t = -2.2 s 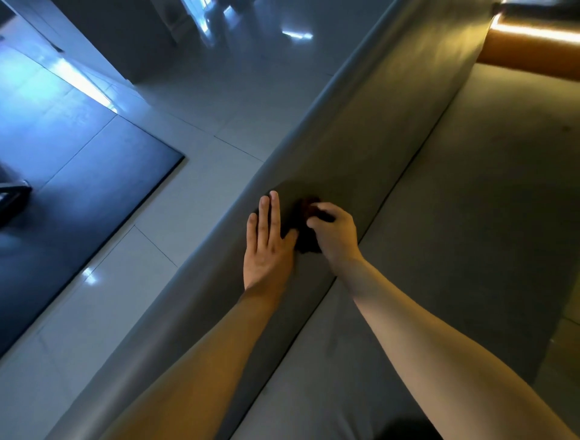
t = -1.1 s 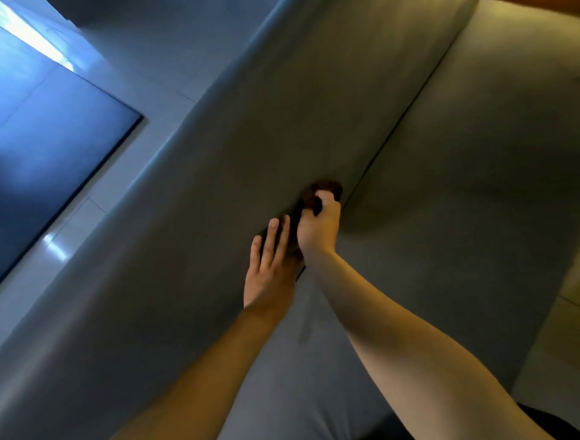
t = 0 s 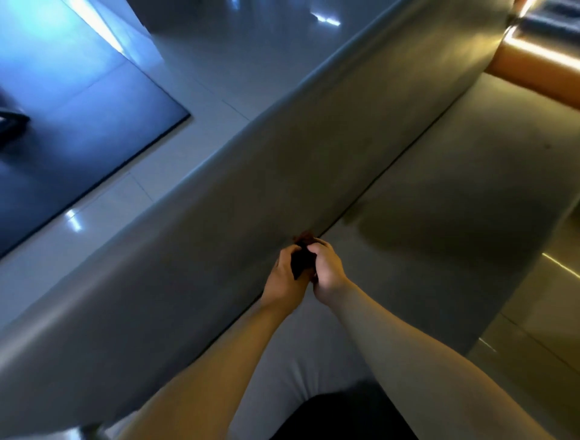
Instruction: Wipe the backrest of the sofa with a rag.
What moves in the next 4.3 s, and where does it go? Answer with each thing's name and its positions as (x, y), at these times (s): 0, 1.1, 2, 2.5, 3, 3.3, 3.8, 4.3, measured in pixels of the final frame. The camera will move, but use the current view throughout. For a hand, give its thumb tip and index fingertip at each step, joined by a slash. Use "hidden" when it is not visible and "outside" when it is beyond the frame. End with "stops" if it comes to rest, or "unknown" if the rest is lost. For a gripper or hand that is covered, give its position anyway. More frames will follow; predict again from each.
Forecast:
dark reddish-brown rag: (304, 255) (204, 401) (248, 188) (298, 229) (278, 230) (230, 215) (222, 269) (243, 278)
left hand: (310, 268)/(301, 250) (179, 396)/(199, 385) (227, 245)/(225, 205) (244, 255)/(255, 229) (245, 260)/(256, 231) (191, 269)/(198, 246) (176, 307)/(184, 276) unknown
right hand: (311, 249)/(306, 244) (196, 384)/(212, 366) (232, 191)/(241, 175) (294, 233)/(297, 225) (272, 231)/(275, 223) (215, 218)/(220, 208) (209, 275)/(211, 266) (235, 284)/(236, 274)

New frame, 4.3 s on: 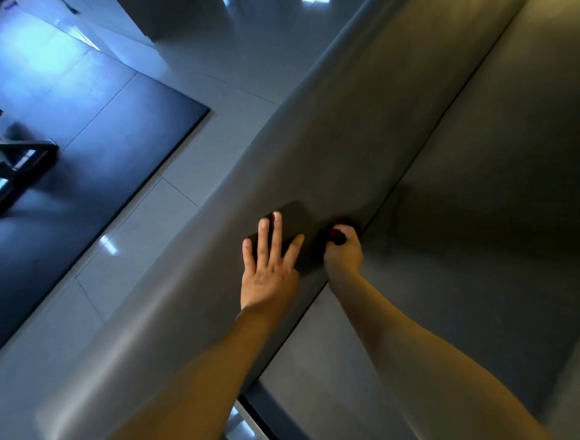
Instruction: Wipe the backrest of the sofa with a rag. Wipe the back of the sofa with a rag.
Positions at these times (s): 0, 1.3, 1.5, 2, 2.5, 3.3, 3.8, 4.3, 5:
dark reddish-brown rag: (336, 233) (196, 369) (227, 356) (258, 347) outside outside outside outside outside
right hand: (329, 242)/(328, 231) (185, 377)/(189, 357) (227, 352)/(230, 334) (260, 352)/(256, 342) outside unknown

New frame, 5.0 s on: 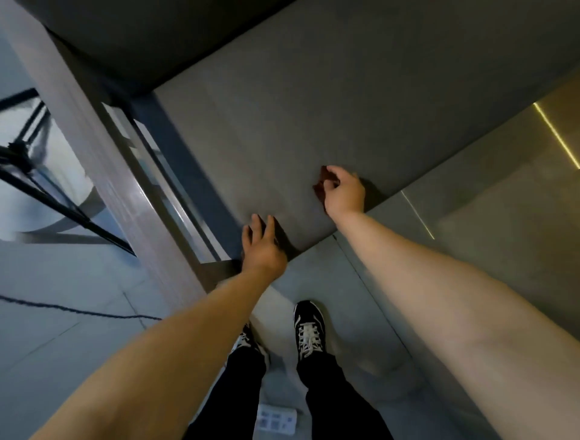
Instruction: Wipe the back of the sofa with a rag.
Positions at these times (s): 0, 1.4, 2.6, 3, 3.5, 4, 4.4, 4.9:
dark reddish-brown rag: (324, 186) outside hidden hidden hidden hidden hidden hidden
left hand: (279, 244)/(268, 216) outside unknown
right hand: (330, 181)/(326, 170) outside unknown

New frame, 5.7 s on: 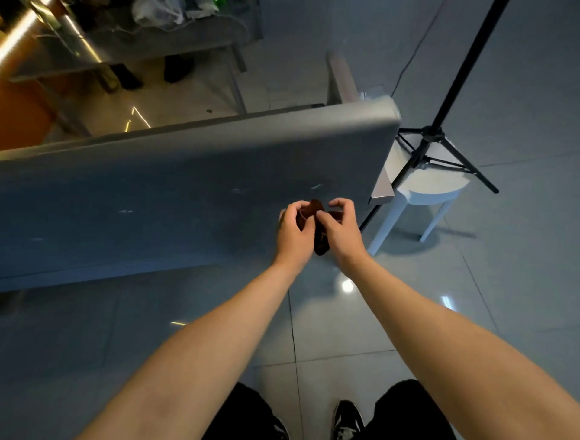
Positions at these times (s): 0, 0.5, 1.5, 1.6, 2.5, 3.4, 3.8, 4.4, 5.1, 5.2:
dark reddish-brown rag: (318, 225) (333, 195) (322, 187) (324, 171) (311, 200) (319, 174) (318, 193) (319, 186) (315, 181) (315, 195)
left hand: (309, 217)/(310, 205) (298, 206)/(297, 178) (287, 207)/(293, 179) (290, 206)/(290, 178) (299, 207)/(292, 183) (300, 203)/(290, 182) (308, 205)/(295, 183) (306, 205)/(292, 186) (304, 204)/(288, 183) (299, 205)/(287, 182)
right hand: (322, 213)/(328, 206) (340, 199)/(346, 192) (320, 191)/(322, 180) (326, 175)/(328, 165) (311, 202)/(307, 193) (325, 180)/(318, 172) (321, 195)/(315, 184) (322, 190)/(317, 181) (316, 183)/(309, 174) (315, 199)/(309, 188)

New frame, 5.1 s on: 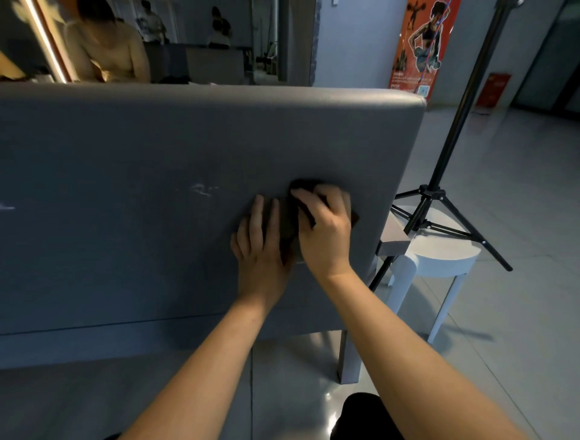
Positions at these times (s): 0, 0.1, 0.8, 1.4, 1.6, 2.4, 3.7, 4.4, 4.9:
dark reddish-brown rag: (309, 202) (307, 231) (330, 235) (360, 213) (357, 213) (351, 237) (372, 215) (371, 219) (314, 275)
left hand: (291, 245)/(273, 204) (283, 246)/(271, 201) (308, 248)/(308, 203) (319, 239)/(319, 193) (321, 237)/(328, 186) (353, 256)/(358, 215) (364, 219)/(364, 197) (368, 227)/(365, 200) (302, 286)/(308, 258)
right hand: (310, 207)/(302, 189) (306, 238)/(299, 220) (332, 239)/(330, 220) (367, 209)/(369, 192) (365, 216)/(365, 196) (355, 220)/(352, 206) (382, 217)/(392, 193) (380, 239)/(386, 214) (358, 274)/(360, 259)

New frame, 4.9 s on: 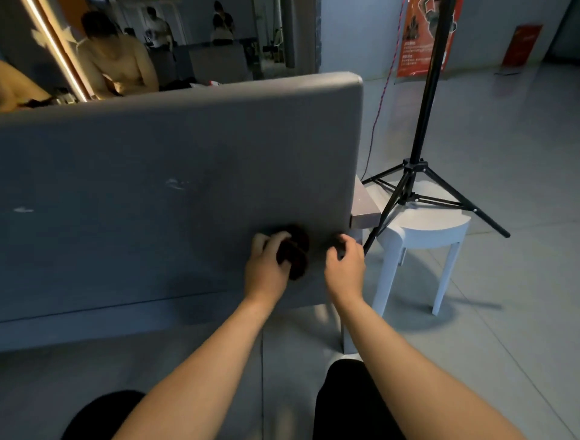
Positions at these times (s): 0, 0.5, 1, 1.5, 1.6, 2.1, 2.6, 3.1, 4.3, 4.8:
dark reddish-brown rag: (292, 251) (293, 248) (283, 239) (299, 269) (290, 259) (306, 254) (254, 251) (288, 245) (308, 244) (259, 253)
left hand: (282, 262)/(286, 237) (280, 260)/(281, 236) (276, 250)/(274, 222) (292, 276)/(295, 256) (280, 268)/(284, 244) (303, 262)/(299, 246) (252, 251)/(242, 248) (287, 245)/(285, 238) (306, 250)/(301, 241) (260, 252)/(249, 249)
right hand: (334, 248)/(337, 235) (313, 248)/(313, 239) (328, 245)/(356, 240) (323, 249)/(350, 239) (323, 250)/(352, 239) (323, 251)/(354, 239) (321, 250)/(354, 242) (330, 247)/(352, 239) (332, 251)/(348, 245) (324, 248)/(349, 244)

